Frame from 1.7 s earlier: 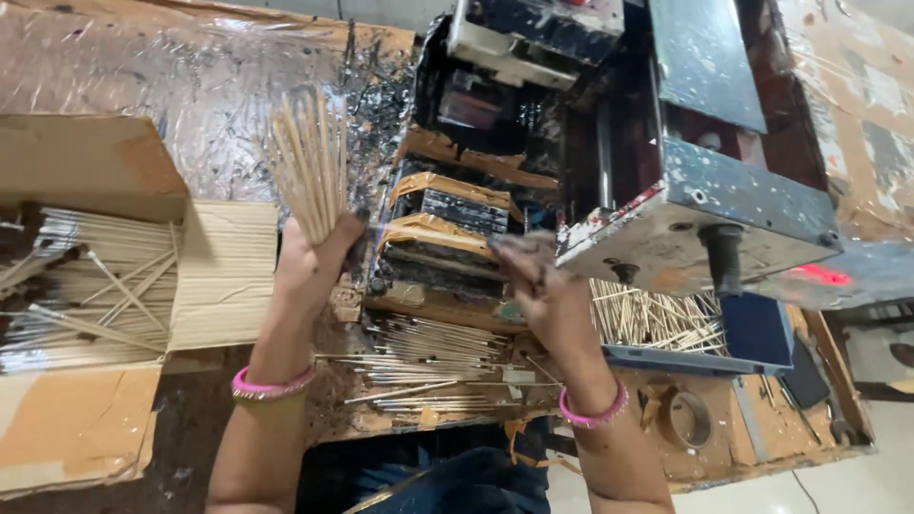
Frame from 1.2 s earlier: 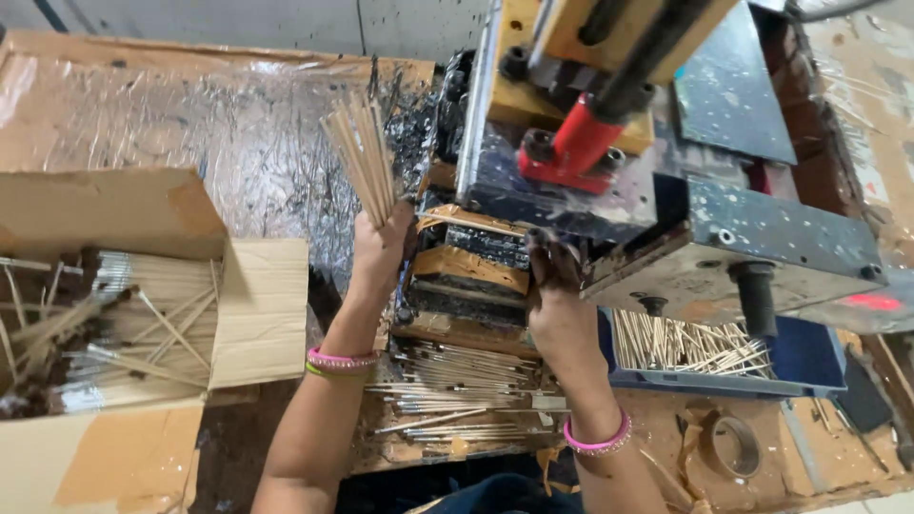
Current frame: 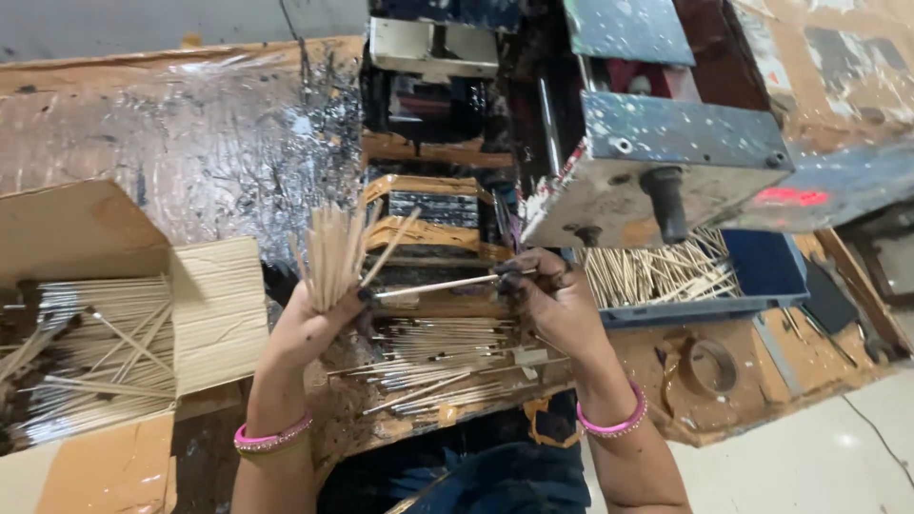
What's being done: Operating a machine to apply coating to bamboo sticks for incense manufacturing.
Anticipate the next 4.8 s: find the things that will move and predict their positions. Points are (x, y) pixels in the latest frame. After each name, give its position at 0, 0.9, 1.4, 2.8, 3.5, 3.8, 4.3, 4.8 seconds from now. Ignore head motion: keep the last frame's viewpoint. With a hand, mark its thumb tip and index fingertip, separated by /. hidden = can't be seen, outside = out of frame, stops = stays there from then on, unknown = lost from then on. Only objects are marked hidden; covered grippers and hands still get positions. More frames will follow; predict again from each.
bundle of wooden sticks: (334, 257) (265, 149) (264, 285) (279, 154) (407, 323) (256, 190) (277, 134) (311, 259)
thin wooden stick: hidden hidden hidden hidden (465, 302) (385, 214) (400, 186) (428, 213)
left hand: (371, 304)/(370, 314) (321, 181)/(326, 199) (327, 302)/(326, 299) (324, 188)/(333, 207) (401, 325)/(398, 318) (302, 218)/(313, 239) (337, 173)/(338, 198) (323, 267)/(315, 257)
right hand: (517, 281)/(510, 271) (490, 204)/(476, 176) (601, 282)/(617, 260) (495, 178)/(495, 156) (492, 305)/(491, 286) (473, 232)/(456, 210) (489, 227)/(471, 190) (502, 241)/(501, 222)

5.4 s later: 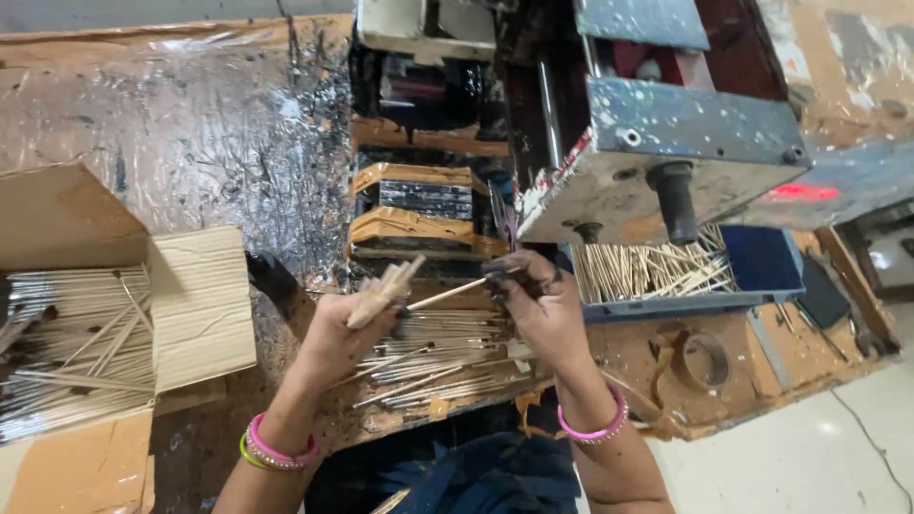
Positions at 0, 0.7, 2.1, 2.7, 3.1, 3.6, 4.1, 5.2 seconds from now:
bundle of wooden sticks: (380, 296) (276, 129) (262, 128) (291, 135) (243, 281) (366, 255) (287, 135) (407, 348)
thin wooden stick: (448, 293) (406, 181) hidden hidden hidden hidden hidden hidden
thin wooden stick: hidden hidden hidden hidden hidden (449, 280) (408, 180) hidden
left hand: (393, 321)/(388, 323) (326, 171)/(332, 192) (316, 162)/(328, 192) (333, 169)/(340, 202) (298, 285)/(307, 297) (372, 288)/(369, 295) (340, 167)/(343, 200) (413, 337)/(409, 326)
right hand: (498, 283)/(493, 273) (496, 230)/(477, 190) (482, 200)/(445, 172) (485, 198)/(498, 201) (585, 281)/(587, 264) (513, 282)/(513, 263) (498, 226)/(477, 195) (506, 321)/(511, 288)

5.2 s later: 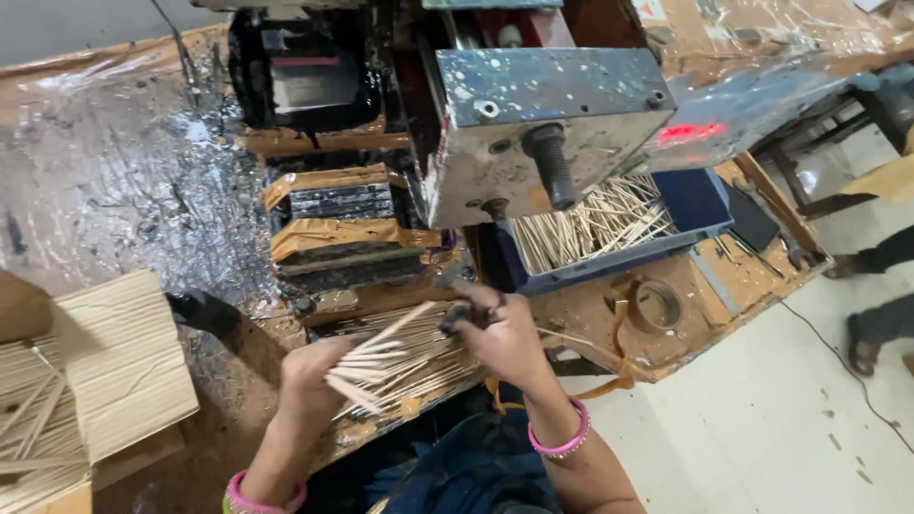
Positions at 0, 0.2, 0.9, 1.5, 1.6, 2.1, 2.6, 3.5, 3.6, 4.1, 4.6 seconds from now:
bundle of wooden sticks: (363, 371) (337, 300) (202, 168) (248, 322) (221, 352) (217, 242) (200, 165) (312, 302) (380, 311) (170, 163) (192, 156)
thin wooden stick: (396, 327) (415, 296) hidden hidden hidden hidden hidden hidden hidden hidden hidden
thin wooden stick: hidden hidden hidden hidden hidden hidden hidden (353, 284) (414, 302) (321, 181) hidden
left hand: (366, 359)/(360, 348) (344, 328)/(342, 329) (257, 202)/(264, 227) (270, 334)/(266, 324) (260, 346)/(265, 347) (268, 269)/(280, 298) (253, 188)/(269, 220) (325, 330)/(332, 323) (371, 327)/(370, 323) (235, 186)/(250, 207) (249, 179)/(262, 210)
right hand: (458, 322)/(456, 289) (477, 280)/(468, 272) (423, 222)/(396, 189) (541, 246)/(546, 230) (560, 266)/(576, 245) (424, 242)/(414, 231) (420, 218)/(402, 189) (497, 278)/(497, 252) (453, 291)/(445, 270) (407, 181)/(374, 167) (419, 199)/(414, 183)

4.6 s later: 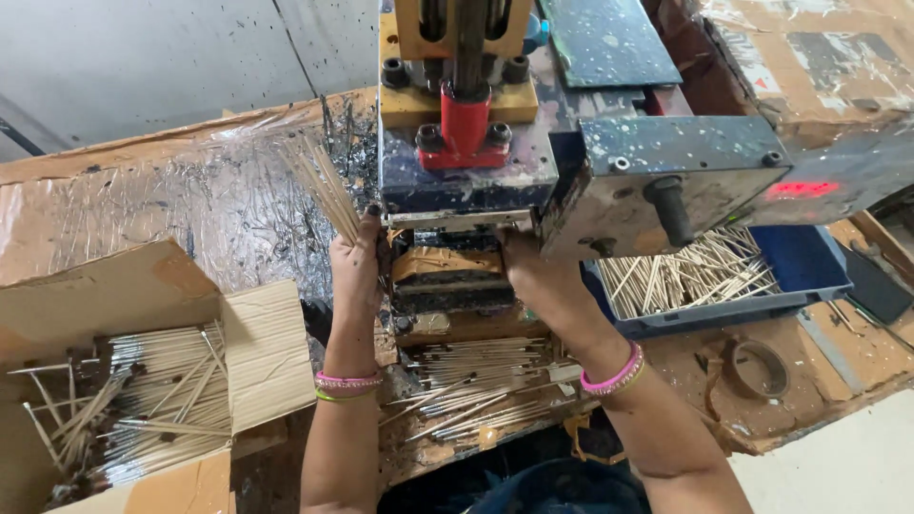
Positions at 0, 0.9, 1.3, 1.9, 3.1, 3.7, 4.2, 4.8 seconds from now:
bundle of wooden sticks: (327, 193) (389, 296) (331, 199) (349, 190) (308, 207) (343, 191) (303, 296) (362, 253)
thin wooden stick: hidden (479, 324) (439, 224) hidden hidden hidden hidden hidden
left hand: (367, 215)/(373, 242) (406, 337)/(403, 355) (365, 214)/(380, 227) (370, 220)/(387, 234) (350, 216)/(366, 251) (377, 214)/(386, 235) (348, 316)/(362, 312) (382, 284)/(389, 311)
right hand: (512, 246)/(509, 232) (553, 317)/(548, 306) (520, 247)/(491, 224) (530, 248)/(530, 233) (516, 249)/(480, 230) (510, 263)/(503, 248) (627, 312)/(624, 313) (523, 305)/(514, 289)

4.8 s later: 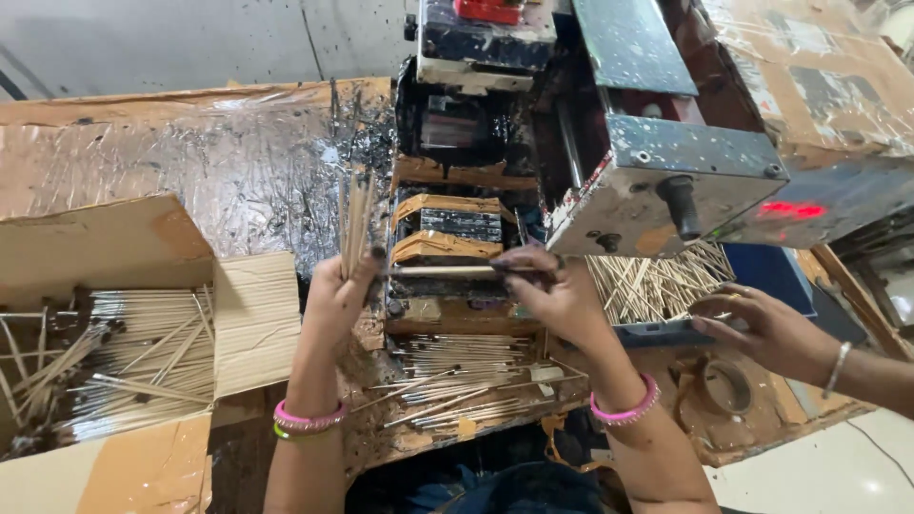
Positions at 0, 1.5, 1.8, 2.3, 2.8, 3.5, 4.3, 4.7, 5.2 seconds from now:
bundle of wooden sticks: (354, 226) (418, 349) (351, 262) (330, 169) (323, 202) (372, 251) (329, 157) (323, 252) (436, 283)
thin wooden stick: hidden (455, 314) (441, 281) (435, 204) hidden hidden hidden hidden hidden
thin wooden stick: hidden hidden hidden hidden hidden (454, 282) (500, 256) (523, 242) hidden
left hand: (373, 257)/(378, 286) (416, 335)/(421, 322) (369, 286)/(367, 309) (363, 200)/(367, 226) (348, 217)/(372, 212) (383, 283)/(382, 301) (364, 188)/(367, 212) (328, 271)/(339, 270) (421, 319)/(438, 311)
right hand: (511, 285)/(504, 269) (539, 330)/(536, 293) (519, 283)/(510, 272) (513, 234)/(488, 205) (520, 241)/(508, 217) (523, 290)/(519, 273) (502, 234)/(491, 209) (560, 272)/(561, 255) (543, 290)/(536, 280)

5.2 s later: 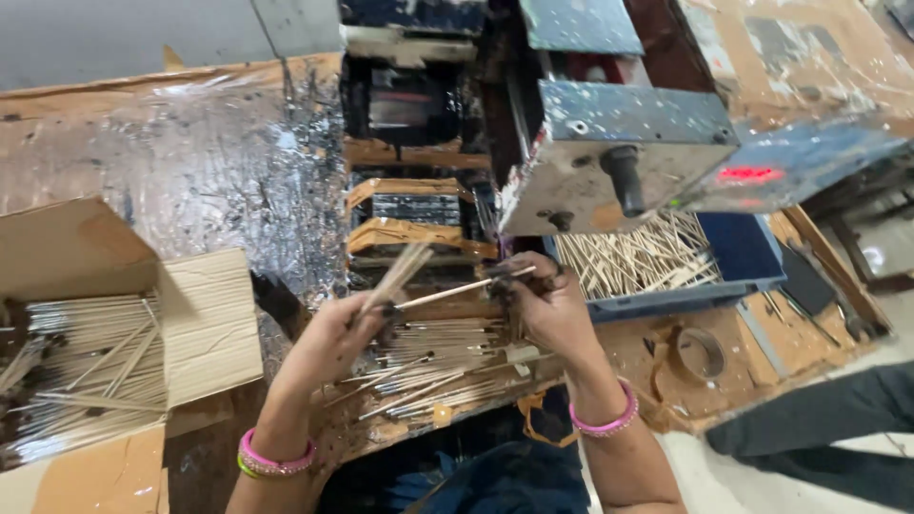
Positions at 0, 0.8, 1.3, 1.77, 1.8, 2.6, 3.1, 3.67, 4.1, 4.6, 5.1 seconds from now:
bundle of wooden sticks: (396, 278) (286, 154) (256, 244) (397, 251) (383, 232) (285, 121) (303, 283) (408, 298) (260, 137) (275, 137) (271, 301)
thin wooden stick: (454, 290) (398, 186) (532, 238) hidden hidden hidden hidden hidden hidden hidden hidden
thin wooden stick: hidden hidden hidden (441, 285) (430, 285) (396, 183) (440, 241) hidden hidden hidden hidden
thin wooden stick: hidden hidden hidden hidden hidden hidden hidden (438, 300) (372, 185) hidden hidden
left hand: (382, 317)/(400, 307) (330, 186)/(327, 207) (286, 282)/(293, 282) (377, 312)/(379, 320) (364, 305)/(366, 317) (324, 180)/(328, 201) (310, 295)/(315, 289) (378, 331)/(381, 327) (302, 180)/(317, 202) (319, 188)/(327, 207) (317, 349)/(302, 318)
right hand: (505, 280)/(498, 270) (478, 222)/(455, 186) (547, 268)/(547, 255) (485, 280)/(478, 269) (484, 274)/(477, 262) (452, 209)/(446, 186) (513, 269)/(511, 254) (485, 290)/(477, 278) (456, 209)/(425, 185) (466, 213)/(461, 196) (585, 266)/(591, 255)

